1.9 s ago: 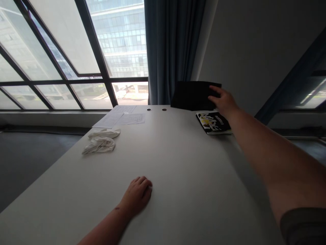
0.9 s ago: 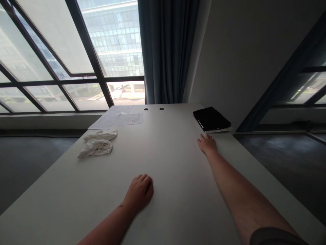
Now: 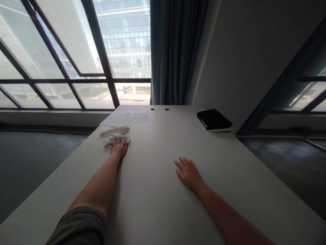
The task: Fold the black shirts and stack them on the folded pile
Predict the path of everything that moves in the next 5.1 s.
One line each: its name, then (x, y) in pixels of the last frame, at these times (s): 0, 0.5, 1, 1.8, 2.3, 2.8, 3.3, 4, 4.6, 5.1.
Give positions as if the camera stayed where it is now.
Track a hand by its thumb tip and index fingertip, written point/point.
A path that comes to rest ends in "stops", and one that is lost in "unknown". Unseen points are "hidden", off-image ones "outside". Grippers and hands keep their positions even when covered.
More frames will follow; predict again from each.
white T-shirt: (115, 136) (171, 159) (172, 157) (169, 156) (171, 156) (169, 156) (166, 166) (168, 183) (171, 182) (175, 186)
left hand: (127, 144)/(127, 140) (177, 186)/(181, 174) (158, 169)/(160, 164) unknown
right hand: (178, 171)/(175, 162) (182, 170)/(178, 165) (170, 174)/(169, 171) (184, 166)/(182, 155) (185, 164)/(182, 157) (185, 168)/(183, 166) (192, 159)/(194, 161) (183, 179)/(175, 179) (185, 167)/(183, 164) (185, 165)/(181, 156)

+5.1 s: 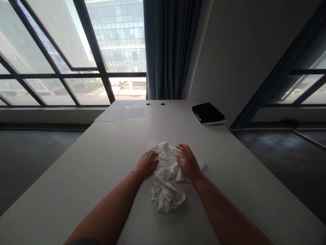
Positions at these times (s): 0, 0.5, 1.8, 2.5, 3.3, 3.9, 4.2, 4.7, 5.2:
white T-shirt: (168, 175) (168, 175) (166, 173) (161, 167) (186, 161) (186, 160) (188, 158) (192, 156) (189, 152)
left hand: (157, 162)/(159, 156) (157, 163)/(159, 163) (140, 147)/(139, 150) (119, 145)/(115, 143) (161, 172)/(161, 159) (160, 168)/(163, 156) (165, 179)/(167, 175) (163, 188)/(170, 182) (152, 184)/(158, 182)
right hand: (178, 156)/(175, 148) (172, 159)/(170, 157) (189, 153)/(187, 152) (212, 142)/(212, 141) (172, 161)/(169, 158) (184, 150)/(180, 143) (178, 155)/(175, 150) (185, 149)/(186, 143) (183, 146)/(181, 140)

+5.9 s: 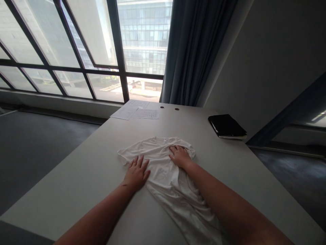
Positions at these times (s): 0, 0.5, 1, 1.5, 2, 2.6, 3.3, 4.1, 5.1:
white T-shirt: (171, 177) (176, 181) (179, 185) (179, 182) (176, 177) (175, 174) (179, 173) (175, 184) (169, 180)
left hand: (147, 170)/(148, 161) (139, 160)/(136, 152) (131, 156)/(126, 150) (132, 152)/(129, 145) (136, 142)/(132, 137) (146, 151)/(149, 148) (164, 203)/(166, 198) (128, 224)/(128, 220) (158, 137)/(157, 137)
right hand: (170, 155)/(170, 148) (200, 153)/(201, 152) (208, 159)/(210, 162) (222, 162)/(219, 160) (225, 147)/(224, 145) (196, 170)/(194, 167) (207, 182)/(204, 177) outside (181, 140)/(182, 140)

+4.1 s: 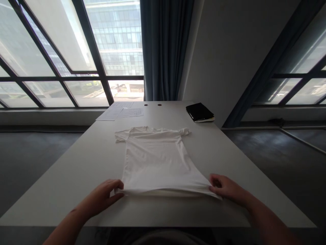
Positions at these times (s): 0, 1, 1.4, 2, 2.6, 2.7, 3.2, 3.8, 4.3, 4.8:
left hand: (121, 194)/(121, 193) (143, 130)/(143, 130) (145, 129)/(144, 124) (134, 131)/(131, 129) (122, 135)/(122, 134) (122, 135)/(121, 135) (124, 134)/(122, 130) (125, 133)/(124, 131) (124, 136)/(119, 134) (120, 134)/(118, 135)
right hand: (209, 192)/(213, 190) (163, 129)/(165, 130) (161, 128)/(162, 125) (188, 132)/(188, 130) (190, 129)/(191, 128) (190, 129)/(193, 127) (188, 132)/(187, 129) (184, 131)/(183, 132) (188, 132)/(191, 131) (192, 132)/(193, 132)

